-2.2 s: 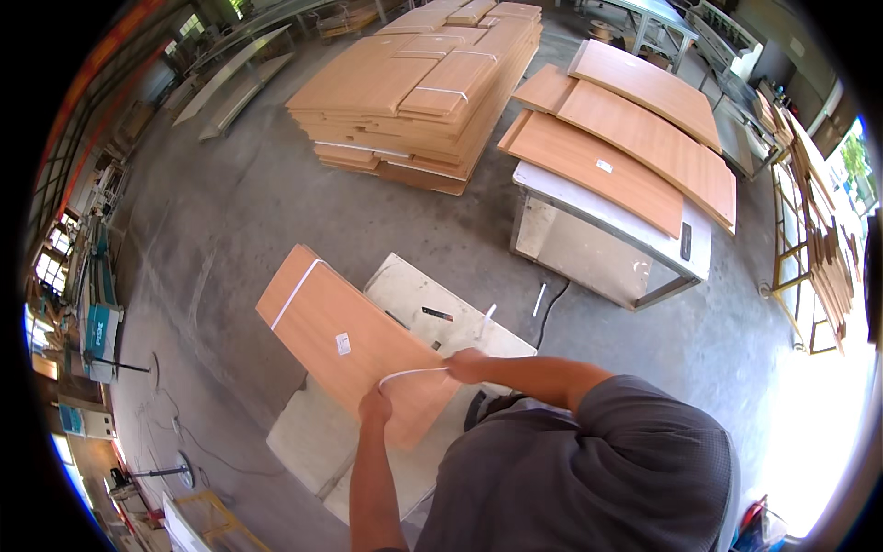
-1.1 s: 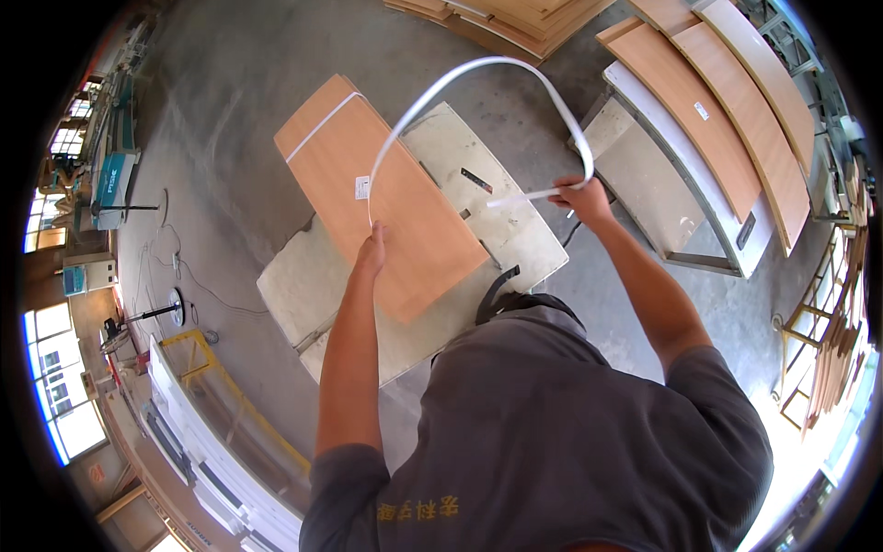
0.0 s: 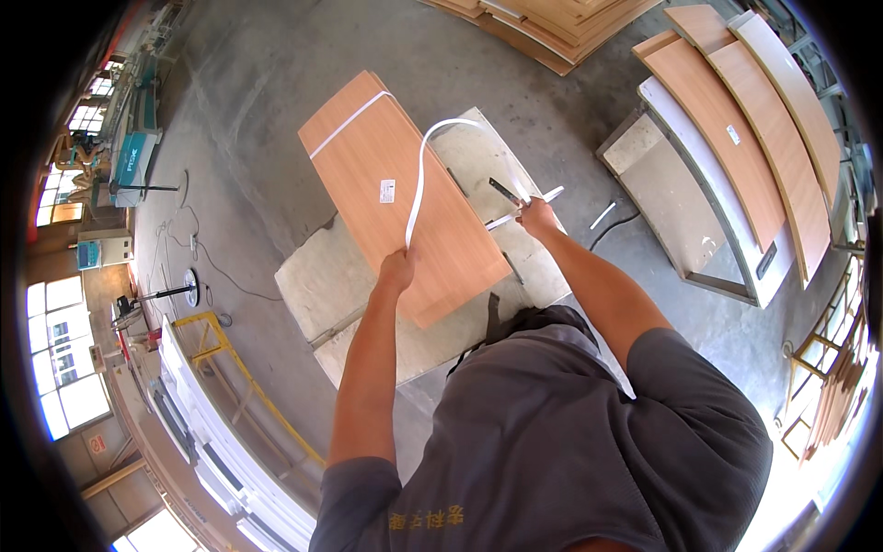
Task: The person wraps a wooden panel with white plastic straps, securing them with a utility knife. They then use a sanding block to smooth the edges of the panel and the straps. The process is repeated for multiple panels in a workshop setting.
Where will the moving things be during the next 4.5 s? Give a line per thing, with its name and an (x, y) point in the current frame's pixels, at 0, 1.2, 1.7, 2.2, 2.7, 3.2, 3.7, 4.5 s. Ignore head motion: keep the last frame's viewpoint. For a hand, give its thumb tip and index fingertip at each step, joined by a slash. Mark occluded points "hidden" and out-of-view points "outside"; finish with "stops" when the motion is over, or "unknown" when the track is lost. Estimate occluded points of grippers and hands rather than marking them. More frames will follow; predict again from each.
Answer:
white plastic strap: (439, 126) (449, 254) (461, 254) stops
left hand: (414, 246)/(414, 257) (430, 269)/(416, 239) (438, 273)/(422, 248) (449, 264)/(420, 241) (445, 256)/(412, 240) (442, 247)/(404, 263) (448, 253)/(412, 270) (446, 298)/(457, 330)
right hand: (516, 211)/(522, 208) (498, 247)/(498, 244) (590, 321)/(591, 319) (620, 351)/(620, 352) (647, 338)/(647, 336) (708, 282)/(702, 285) (723, 231)/(717, 233) (465, 49)/(467, 51)

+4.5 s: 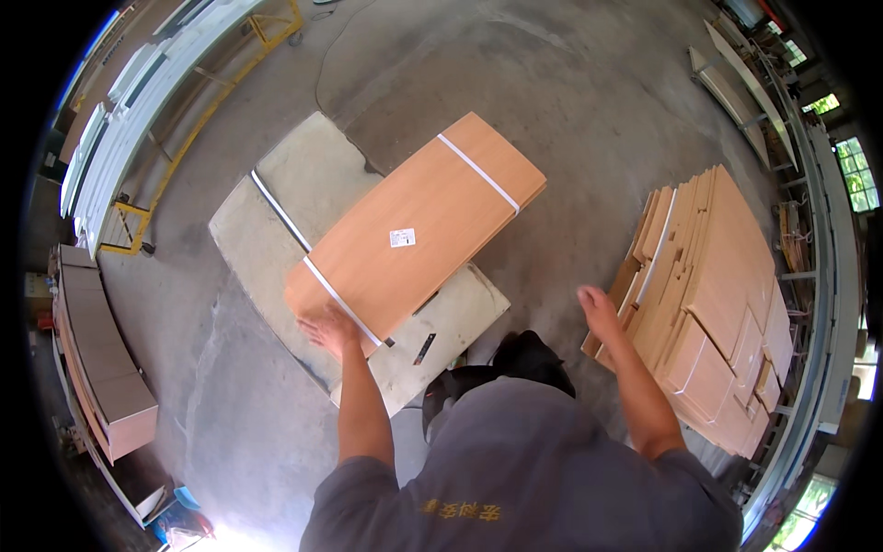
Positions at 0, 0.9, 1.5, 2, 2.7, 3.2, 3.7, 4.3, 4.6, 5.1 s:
bundle of wooden panels: (411, 235) (421, 250) (382, 265) stops
white plastic strap: (339, 299) (321, 312) (302, 326) (279, 332) stops
black utility knife blade: (425, 349) (425, 349) (430, 351) (431, 349) (453, 259) (488, 212) (442, 163) (439, 154) (431, 141) (429, 146)
left hand: (324, 305)/(299, 321) (324, 322)/(304, 341) (447, 363)/(426, 359) (436, 357)/(431, 354) (463, 278)/(457, 280) (368, 263)/(341, 265) stops
right hand: (580, 292)/(580, 289) (518, 160)/(512, 174) (492, 165)/(485, 182) (482, 198)/(476, 185) (457, 257)/(450, 260) (494, 219)/(494, 214) (452, 168)/(452, 164) (451, 159)/(450, 154) (441, 143)/(435, 142) (437, 147)/(429, 149)

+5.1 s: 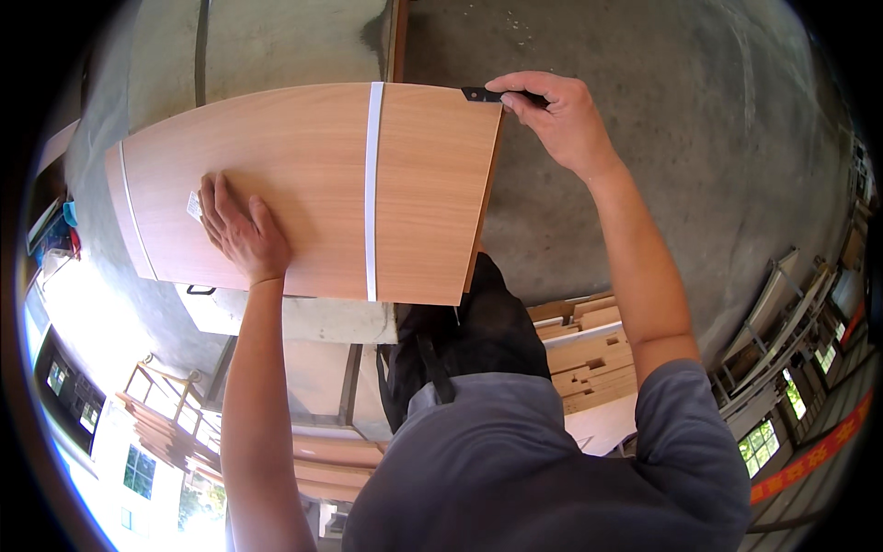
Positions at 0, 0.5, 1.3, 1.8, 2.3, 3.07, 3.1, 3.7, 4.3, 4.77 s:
black utility knife blade: (494, 97) (499, 97) (494, 101) (493, 125) (495, 120) (479, 179) (478, 181) (457, 274) (476, 133) (485, 185)
right hand: (510, 98)/(496, 87) (511, 106)/(497, 91) (513, 106)/(496, 94) (509, 130)/(497, 116) (508, 130)/(497, 115) (494, 185)/(481, 171) (493, 187)/(481, 174) (475, 279)/(462, 272) (493, 136)/(493, 133) (492, 193)/(490, 190)

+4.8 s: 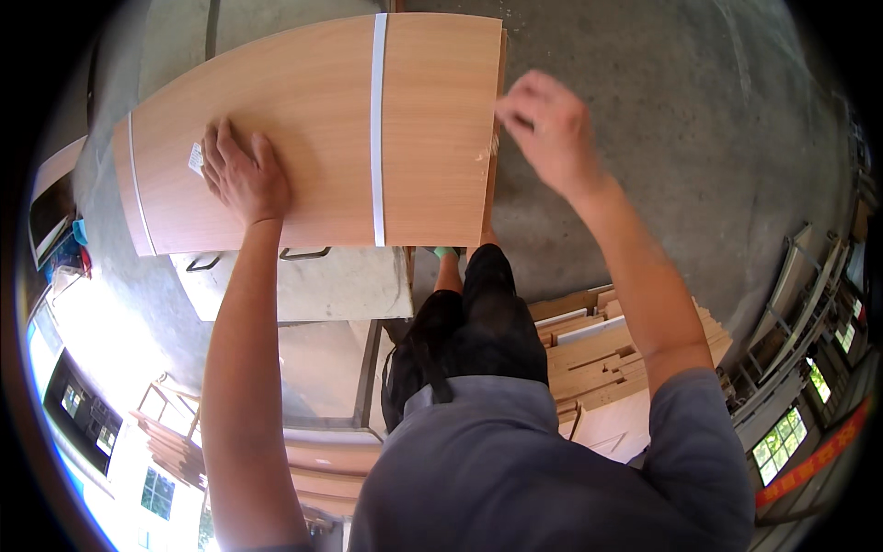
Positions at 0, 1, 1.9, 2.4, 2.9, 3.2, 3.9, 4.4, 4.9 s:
black utility knife blade: (497, 110) (472, 176) (476, 143) (475, 144) (457, 133) (446, 126) (451, 255) (485, 264) (502, 264)
right hand: (505, 120)/(502, 114) (492, 177)/(489, 173) (496, 160)/(495, 157) (499, 157)/(497, 152) (484, 264)/(484, 262) (477, 151)/(470, 143) (480, 238)/(482, 237) (500, 245)/(506, 241) (520, 247)/(519, 244)

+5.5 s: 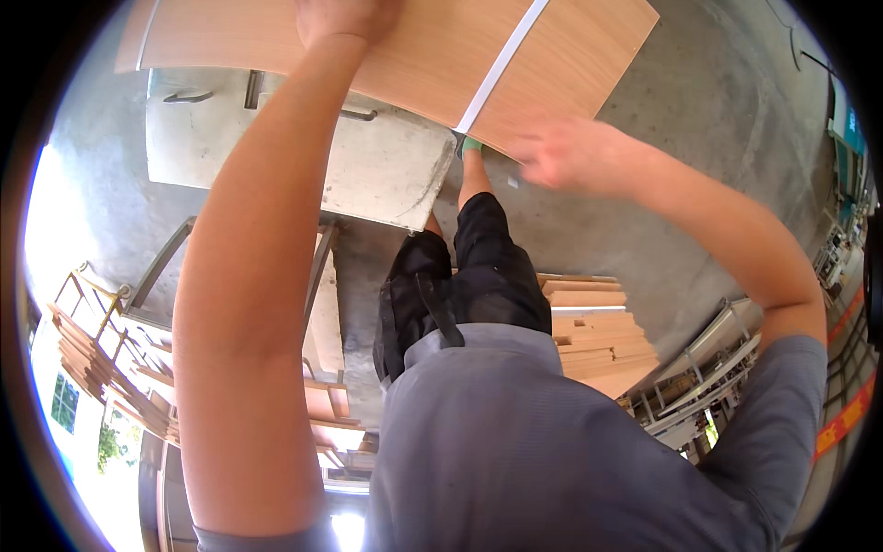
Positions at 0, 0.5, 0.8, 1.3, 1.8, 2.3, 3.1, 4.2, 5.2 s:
black utility knife blade: (515, 178) (576, 92) (615, 40) (590, 172) (615, 61) (518, 119) hidden outside outside
left hand: outside outside outside outside outside outside outside outside (357, 6)/outside
right hand: (548, 175)/(543, 173) (577, 184)/(579, 182) (622, 56)/(628, 55) (569, 175)/(578, 168) (604, 44)/(604, 51) (525, 120)/(513, 124) outside outside outside

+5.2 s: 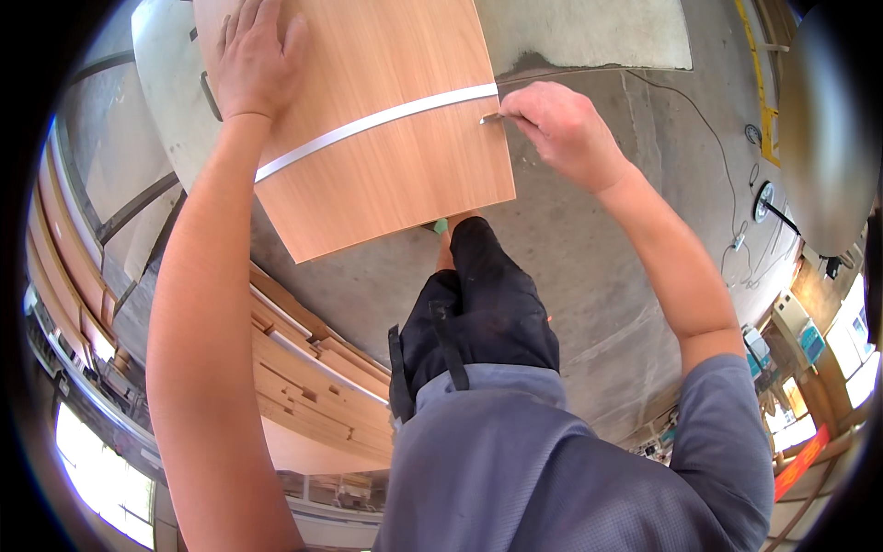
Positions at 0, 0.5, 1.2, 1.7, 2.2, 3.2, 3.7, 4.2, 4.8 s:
black utility knife blade: (498, 117) (502, 108) (496, 103) (510, 199) (522, 251) (478, 59) outside hidden outside
left hand: (295, 20)/outside (294, 21)/outside (293, 22)/outside (292, 22)/outside (291, 20)/outside (303, 37)/outside (311, 68)/(298, 15) (315, 73)/(301, 18) (303, 63)/(293, 7)
right hand: (518, 120)/(514, 112) (518, 113)/(519, 103) (517, 115)/(518, 107) (531, 187)/(526, 184) (543, 236)/(536, 226) (498, 65)/(492, 54) outside unknown

